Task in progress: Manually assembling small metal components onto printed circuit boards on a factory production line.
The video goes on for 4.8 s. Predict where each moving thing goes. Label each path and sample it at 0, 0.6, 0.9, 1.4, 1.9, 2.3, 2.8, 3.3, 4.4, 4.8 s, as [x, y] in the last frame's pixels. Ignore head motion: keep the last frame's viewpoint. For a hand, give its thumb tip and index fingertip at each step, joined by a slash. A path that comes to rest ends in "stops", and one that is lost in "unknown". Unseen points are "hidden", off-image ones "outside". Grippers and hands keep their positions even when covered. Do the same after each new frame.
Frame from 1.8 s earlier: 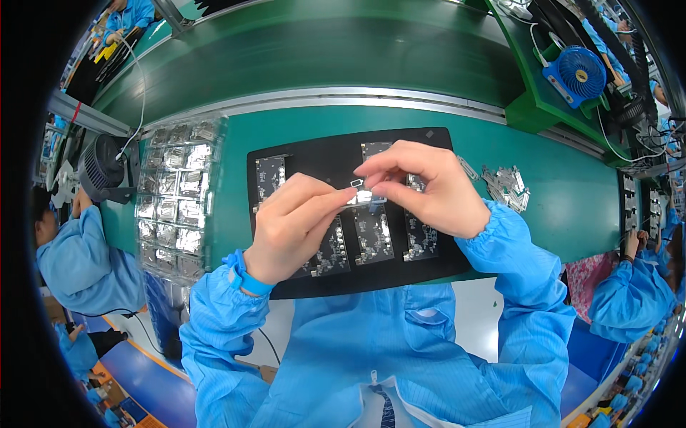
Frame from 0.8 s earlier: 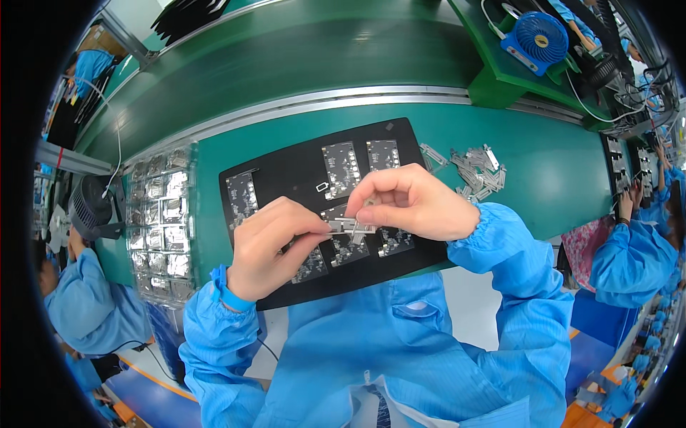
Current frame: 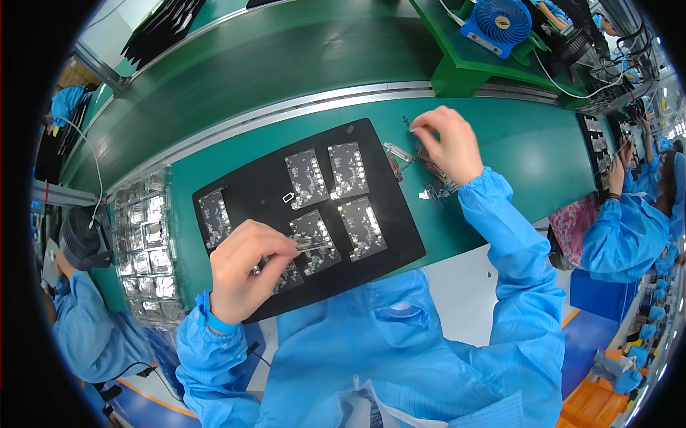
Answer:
black circuit board: [295, 248] [296, 222] [289, 219] [279, 220] [255, 206] [253, 201] hidden hidden hidden hidden
small metal bracket: hidden [337, 198] [296, 247] [280, 244] [237, 181] hidden hidden hidden hidden hidden
left hand: [287, 251]/[288, 249] [293, 250]/[291, 248] [295, 257]/[293, 253] [287, 253]/[284, 251] [247, 190]/[238, 181] [251, 189]/[243, 176] [299, 184]/[290, 156] [293, 171]/[285, 155] unknown
right hand: [416, 134]/[419, 127] [367, 197]/[364, 185] [328, 240]/[318, 232] [311, 238]/[304, 230] [260, 171]/[257, 168] [292, 141]/[287, 135] [415, 163]/[410, 159] [421, 167]/[418, 164] [450, 159]/[448, 154] [431, 193]/[436, 184]

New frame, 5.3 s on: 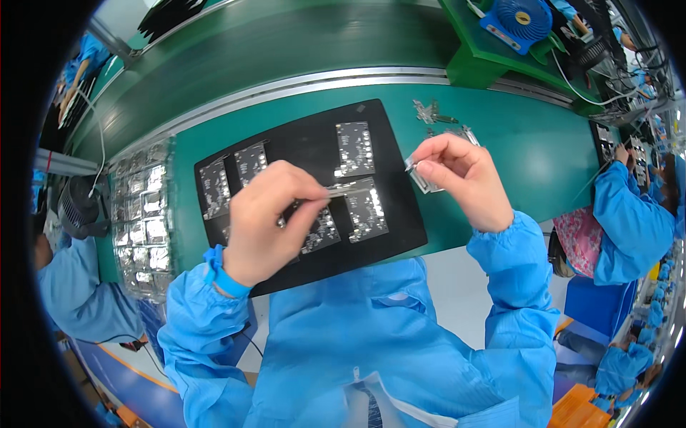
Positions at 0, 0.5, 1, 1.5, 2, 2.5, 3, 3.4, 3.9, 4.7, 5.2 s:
black circuit board: [334, 193] [312, 184] [309, 176] [303, 176] [294, 157] [305, 164] [301, 161] stops
black circuit board: [355, 149] [355, 149] [355, 149] [355, 149] [355, 149] [355, 149] [359, 147] [369, 145] [359, 146] [342, 150] [345, 144]
small metal bracket: [416, 177] [336, 206] [332, 205] [325, 201] [283, 129] hidden hidden hidden hidden hidden [293, 129]
small metal bracket: hidden hidden hidden hidden hidden hidden [462, 134] [389, 160] [369, 172] [334, 123] [342, 116]
left hand: [314, 201]/[317, 196] [317, 217]/[320, 217] [315, 214]/[318, 212] [310, 212]/[312, 204] [278, 143]/[273, 131] [307, 143]/[308, 122] [339, 143]/[332, 122] [351, 169]/[352, 168] [354, 176]/[348, 180] [325, 130]/[322, 119] [267, 178]/[268, 166]
right hand: [420, 167]/[413, 158] [351, 200]/[342, 195] [347, 196]/[340, 193] [340, 192]/[332, 188] [297, 124]/[294, 121] [412, 111]/[408, 107] [467, 126]/[465, 126] [406, 156]/[400, 147] [381, 168]/[375, 162] [344, 117]/[340, 115] [484, 144]/[484, 143]

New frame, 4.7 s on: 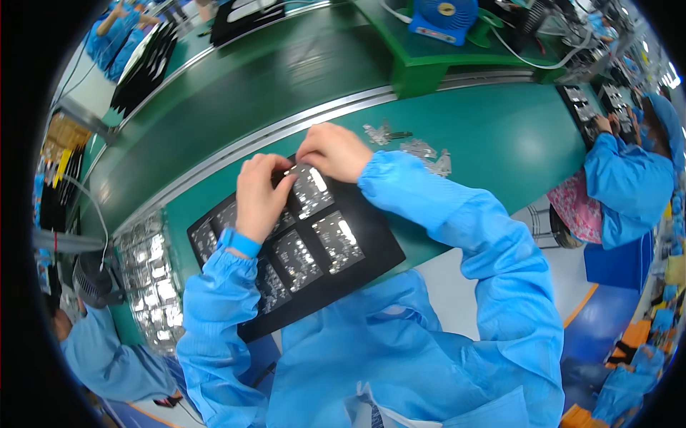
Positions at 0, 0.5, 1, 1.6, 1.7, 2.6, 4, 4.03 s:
black circuit board: [246, 301] [246, 301] [242, 295] [235, 306] [230, 309] hidden [230, 303] [231, 303]
small metal bracket: hidden [448, 160] [453, 155] [235, 295] [218, 320] [221, 329] hidden hidden
left hand: [290, 175]/[285, 165] [244, 234]/[242, 224] [228, 300]/[215, 283] [235, 315]/[225, 315] [237, 323]/[228, 325] unknown
right hand: [304, 158]/[302, 157] [448, 146]/[448, 145] [461, 146]/[463, 146] [260, 281]/[251, 274] [244, 303]/[234, 297] [242, 313]/[233, 312] [320, 225]/[311, 219] [348, 207]/[340, 201]

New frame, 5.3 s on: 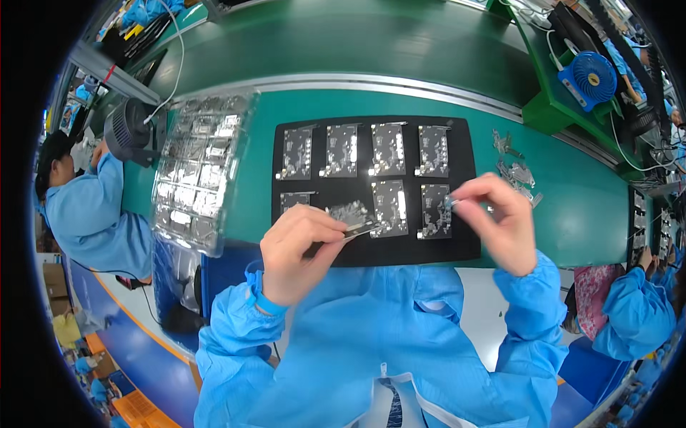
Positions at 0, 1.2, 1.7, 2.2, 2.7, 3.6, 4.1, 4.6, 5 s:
black circuit board: [389, 208] [389, 208] [389, 208] [389, 208] [394, 215] [401, 213] [392, 223] [391, 222] [396, 219]
small metal bracket: [450, 202] [340, 202] [355, 192] hidden hidden [349, 190] stops
small metal bracket: hidden hidden [502, 212] [495, 209] [502, 201] [409, 240] [403, 222] [395, 193] [395, 193]
left hand: [341, 236]/[334, 234] [338, 214]/[329, 195] [343, 214]/[344, 195] [375, 223]/[377, 188] [380, 221]/[378, 191] [383, 245]/[386, 246] [378, 233]/[377, 224] [373, 208]/[375, 195] [416, 220]/[421, 189]
right hand: [462, 207]/[459, 196] [359, 203]/[353, 196] [410, 196]/[403, 186] [495, 215]/[496, 210] [502, 200]/[501, 193] [417, 238]/[414, 232] [411, 228]/[404, 213] [410, 200]/[410, 193] [504, 222]/[515, 218]

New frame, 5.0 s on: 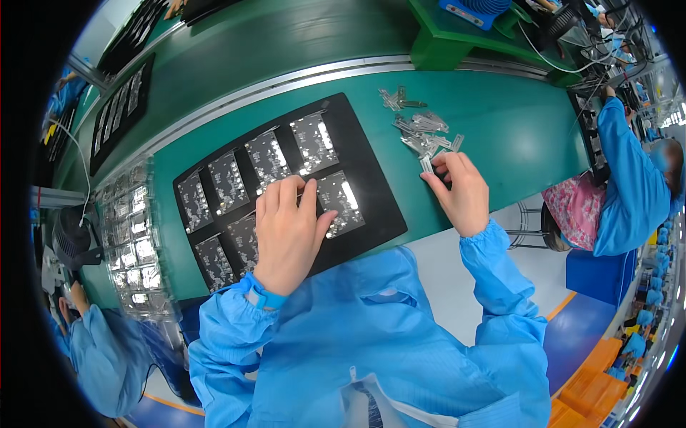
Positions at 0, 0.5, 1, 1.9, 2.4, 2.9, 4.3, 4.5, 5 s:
black foam tray: [285, 190] [285, 190] [285, 190] [285, 190] [285, 190] [283, 203] [431, 154] [372, 161] [372, 161]
black circuit board: [339, 203] [345, 217] [336, 208] [337, 218] [339, 214] hidden hidden hidden hidden
small metal bracket: [427, 166] [425, 183] [357, 234] [334, 189] [336, 184] hidden hidden hidden hidden
left hand: [325, 215]/[314, 183] [332, 220]/[325, 205] [333, 246]/[332, 250] [327, 206]/[318, 193] [217, 267]/[207, 247] [183, 265]/[187, 250] [148, 270]/[154, 263] [147, 268]/[147, 261] [157, 254]/[154, 248]
right hand: [428, 177]/[438, 168] [429, 190]/[430, 184] [382, 231]/[364, 223] [354, 187]/[350, 182] [389, 172]/[391, 160] [374, 196]/[369, 164] [414, 252]/[434, 247] [373, 271]/[383, 263] [136, 156]/[141, 153]

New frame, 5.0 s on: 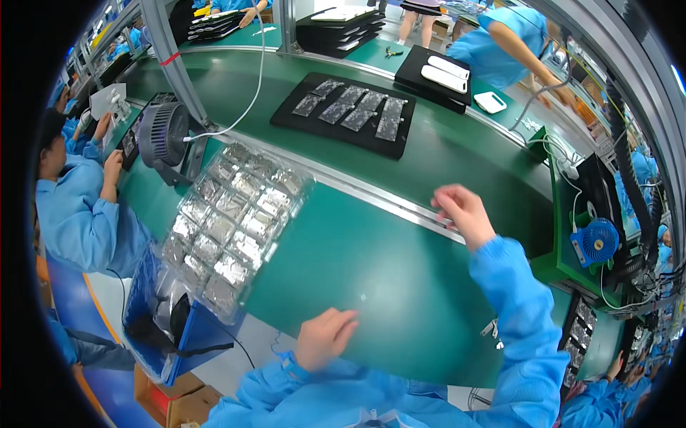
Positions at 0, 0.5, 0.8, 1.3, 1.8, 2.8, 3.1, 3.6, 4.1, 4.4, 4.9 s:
black foam tray: [346, 112] [346, 112] [356, 119] [391, 133] [419, 215] [366, 267] [371, 256] [398, 289] stops
small metal bracket: hidden hidden hidden hidden hidden hidden hidden [503, 293] [499, 321] [492, 323] [483, 324]
left hand: [354, 325]/[355, 315] [364, 334]/[362, 325] [363, 333]/[358, 326] [352, 328]/[348, 322] [354, 313]/[351, 310] [274, 284]/[276, 248] [276, 250]/[286, 223] [413, 327]/[435, 316] [488, 341]/[496, 323] [483, 328]/[485, 321] [475, 328]/[472, 327]
right hand: [442, 195]/[438, 195] [426, 109]/[423, 101] [418, 113]/[418, 109] [455, 139]/[451, 138] [451, 269]/[455, 265] [403, 364]/[399, 360] [511, 296]/[511, 288] [505, 295]/[511, 291] [505, 326]/[507, 320] [501, 333]/[504, 327] [492, 332]/[494, 325]

